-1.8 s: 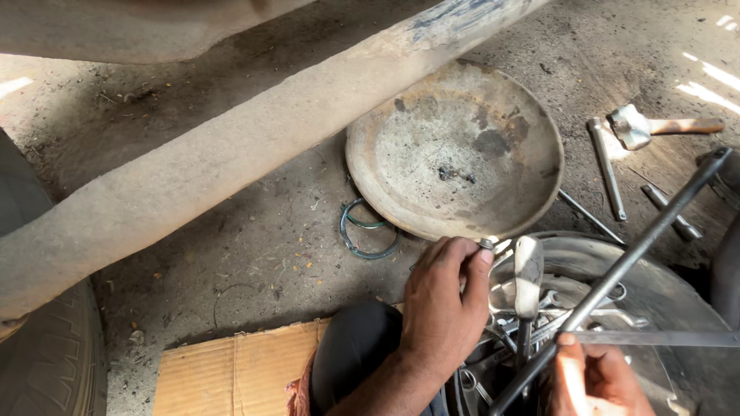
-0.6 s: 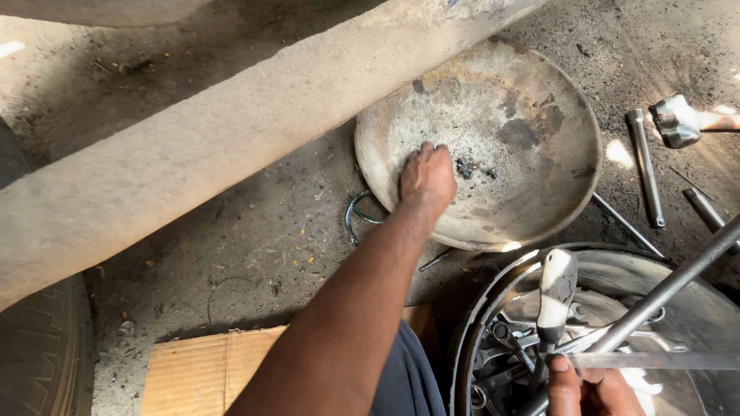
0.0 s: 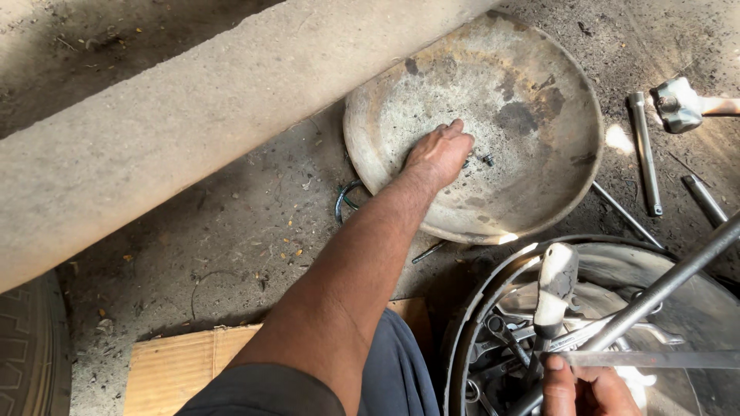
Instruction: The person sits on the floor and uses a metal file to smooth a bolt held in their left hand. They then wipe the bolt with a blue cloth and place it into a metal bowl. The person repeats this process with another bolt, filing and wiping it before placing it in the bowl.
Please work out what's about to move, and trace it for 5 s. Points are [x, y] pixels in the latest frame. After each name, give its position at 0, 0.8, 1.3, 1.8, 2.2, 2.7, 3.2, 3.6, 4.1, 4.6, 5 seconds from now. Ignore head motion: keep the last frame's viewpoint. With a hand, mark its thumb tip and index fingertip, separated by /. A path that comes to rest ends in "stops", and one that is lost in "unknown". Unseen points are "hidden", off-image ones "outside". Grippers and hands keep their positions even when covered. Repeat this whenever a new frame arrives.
thin flat metal file blade: [653, 359] [709, 395] outside outside outside outside outside outside outside outside outside
small steel bolt: [488, 194] [571, 314] [561, 344] [575, 357] [583, 351] [588, 356] [581, 352] [593, 358] [587, 355] [594, 362] [603, 367]
left hand: [453, 151]/[463, 132] [565, 306]/[584, 326] [542, 333]/[581, 345] [564, 355]/[587, 351] [573, 356]/[588, 343] [580, 356]/[599, 360] [578, 348]/[592, 356] [585, 363]/[590, 352] [582, 356]/[584, 358] [587, 369]/[585, 354] [591, 378]/[592, 356]
right hand: [558, 360]/[560, 361] [601, 379]/[588, 389] [635, 393]/[624, 399] [618, 391]/[629, 383] [626, 397]/[629, 384] [634, 397]/[633, 382] [619, 400]/[625, 383] [625, 396]/[630, 382] [621, 401]/[626, 387] [629, 399]/[632, 384] [638, 402]/[640, 387]

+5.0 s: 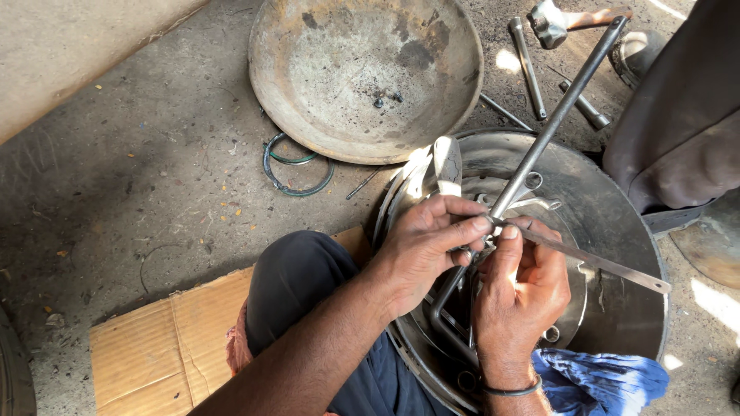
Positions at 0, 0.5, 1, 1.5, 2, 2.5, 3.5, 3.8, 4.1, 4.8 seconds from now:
left hand: [478, 225]/[482, 214] [480, 224]/[482, 213] [477, 219]/[481, 217] [483, 225]/[483, 219] [480, 218]/[479, 221] [479, 215]/[477, 219] [483, 221]/[480, 227] [491, 233]/[493, 242] [480, 217]/[487, 223] [485, 230]/[500, 223]
right hand: [509, 230]/[513, 223] [509, 231]/[508, 226] [518, 232]/[513, 224] [514, 231]/[508, 226] [523, 233]/[510, 229] [507, 233]/[500, 232] [511, 235]/[504, 234] [513, 231]/[509, 228] [515, 231]/[507, 229] [521, 231]/[511, 238]

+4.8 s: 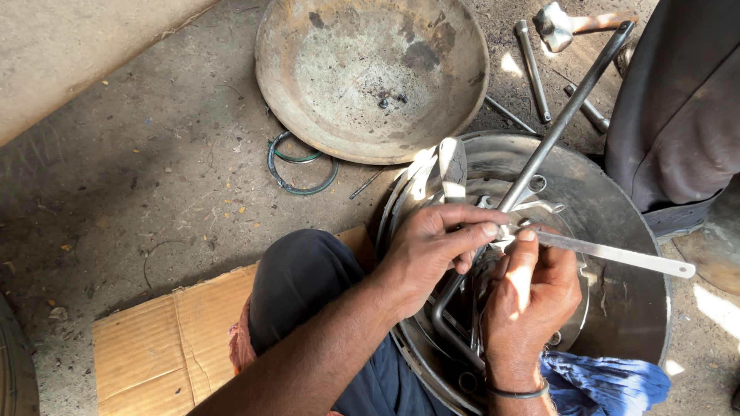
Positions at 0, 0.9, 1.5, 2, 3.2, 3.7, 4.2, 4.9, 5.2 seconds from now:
thin flat metal file blade: [602, 252] [598, 251] [591, 251] [583, 255] [591, 262] [589, 265] [605, 258] [564, 249] [540, 266]
small steel bolt: [503, 231] [493, 221] [492, 222] [488, 217] [496, 217] [496, 221] [493, 216] [486, 204] [485, 201]
left hand: [492, 230]/[507, 224] [481, 216]/[499, 212] [481, 218]/[494, 214] [478, 210]/[492, 208] [486, 218]/[500, 209] [488, 224]/[501, 214] [479, 218]/[493, 209] [475, 213]/[488, 197] [474, 208]/[484, 198]
right hand: [528, 232]/[518, 239] [522, 231]/[515, 226] [520, 230]/[514, 228] [512, 231]/[511, 221] [515, 232]/[515, 225] [516, 232]/[517, 223] [528, 234]/[523, 232] [496, 231]/[507, 229] [498, 237]/[514, 235]

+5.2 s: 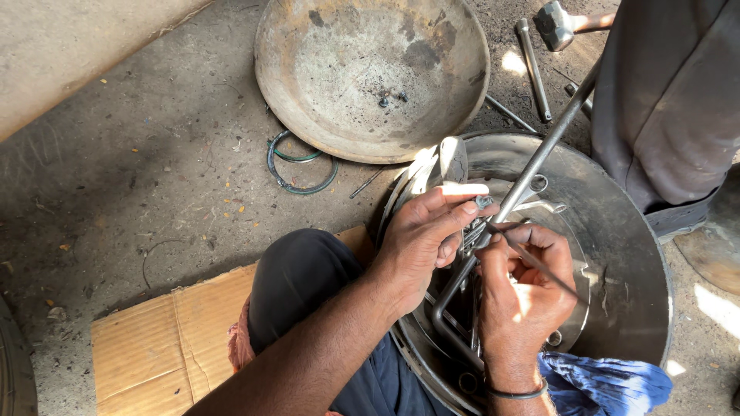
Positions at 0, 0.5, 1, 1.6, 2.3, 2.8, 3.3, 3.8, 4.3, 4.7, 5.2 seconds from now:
thin flat metal file blade: [538, 266] [514, 215] [493, 189] [487, 193] [479, 201] [468, 217] [513, 194] [489, 195] [482, 195] [477, 195] [492, 212]
small steel bolt: [483, 201] [485, 201] [481, 203] [479, 210] [470, 197] [463, 188] [469, 192] [475, 196] [473, 199] [469, 198] [483, 206]
left hand: [473, 208]/[482, 199] [474, 207]/[479, 194] [473, 206]/[478, 196] [477, 214]/[483, 207] [472, 198]/[471, 199] [449, 183]/[451, 205] [452, 187]/[463, 192] [462, 200]/[475, 193] [463, 196]/[480, 194] [461, 194]/[478, 195] [473, 209]/[485, 209]
right hand: [496, 237]/[512, 235] [483, 239]/[493, 231] [480, 237]/[486, 226] [475, 240]/[485, 226] [469, 240]/[481, 225] [464, 253]/[475, 247] [484, 233]/[478, 224] [479, 237]/[496, 199] [474, 239]/[496, 204] [473, 241]/[492, 208] [479, 242]/[505, 212]

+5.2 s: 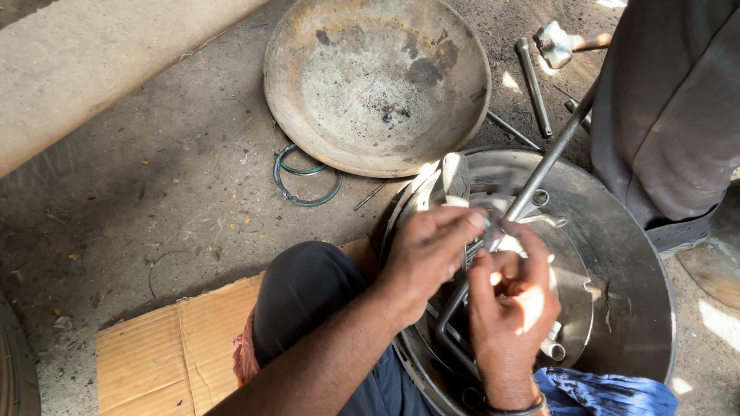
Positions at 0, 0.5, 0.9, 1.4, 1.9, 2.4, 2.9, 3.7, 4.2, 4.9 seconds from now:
thin flat metal file blade: [495, 225] [492, 228] [490, 216] [484, 216] [488, 227] [512, 217] [497, 215] [507, 213] [507, 211] [527, 213]
small steel bolt: [486, 220] [486, 221] hidden hidden hidden [476, 225] [484, 223] [490, 232] [492, 226] [505, 241]
left hand: [476, 222]/[487, 222] [478, 219]/[485, 226] [475, 218]/[478, 222] [466, 217]/[471, 221] [470, 225]/[472, 226] [461, 222]/[486, 221] [474, 224]/[486, 222] [481, 232]/[494, 224] [483, 230]/[490, 220] [495, 252]/[498, 238]
right hand: [481, 256]/[508, 226] [474, 259]/[503, 233] [470, 262]/[497, 232] [463, 260]/[491, 231] [472, 265]/[496, 235] [501, 257]/[525, 228] [484, 263]/[507, 226] [501, 257]/[518, 225] [503, 251]/[518, 226] [517, 250]/[536, 226]

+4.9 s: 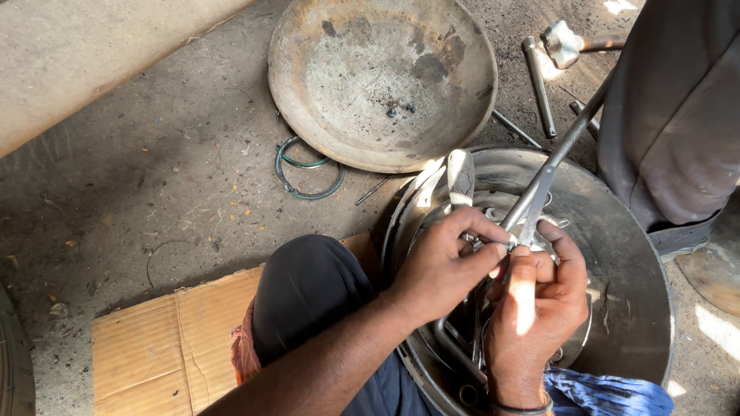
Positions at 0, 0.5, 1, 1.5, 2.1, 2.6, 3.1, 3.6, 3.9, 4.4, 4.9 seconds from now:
thin flat metal file blade: [533, 214] [547, 220] [510, 239] [548, 244] [532, 250] [534, 253] [581, 250] [487, 215] [594, 238] [580, 258] [593, 262]
small blue-tinted bolt: hidden [459, 245] [470, 245] [496, 237] [492, 233] [500, 242] [500, 240] [499, 239] [498, 239] [506, 243] [503, 243]
small steel bolt: [510, 242] [484, 237] [458, 232] hidden hidden hidden hidden hidden hidden hidden hidden
left hand: [500, 252]/[503, 239] [457, 216]/[480, 213] [455, 202]/[487, 214] [480, 227]/[495, 236] [488, 232]/[498, 221] [495, 239]/[501, 232] [492, 236]/[504, 239] [493, 228]/[501, 241] [491, 229]/[495, 241] [495, 237]/[502, 241] [493, 233]/[505, 240]
right hand: [522, 250]/[542, 227] [530, 250]/[534, 233] [475, 255]/[489, 237] [501, 246]/[502, 233] [498, 250]/[504, 239] [505, 254]/[507, 242] [536, 259]/[527, 251] [466, 259]/[457, 237] [569, 256]/[547, 238] [554, 254]/[549, 240] [538, 251]/[545, 244]

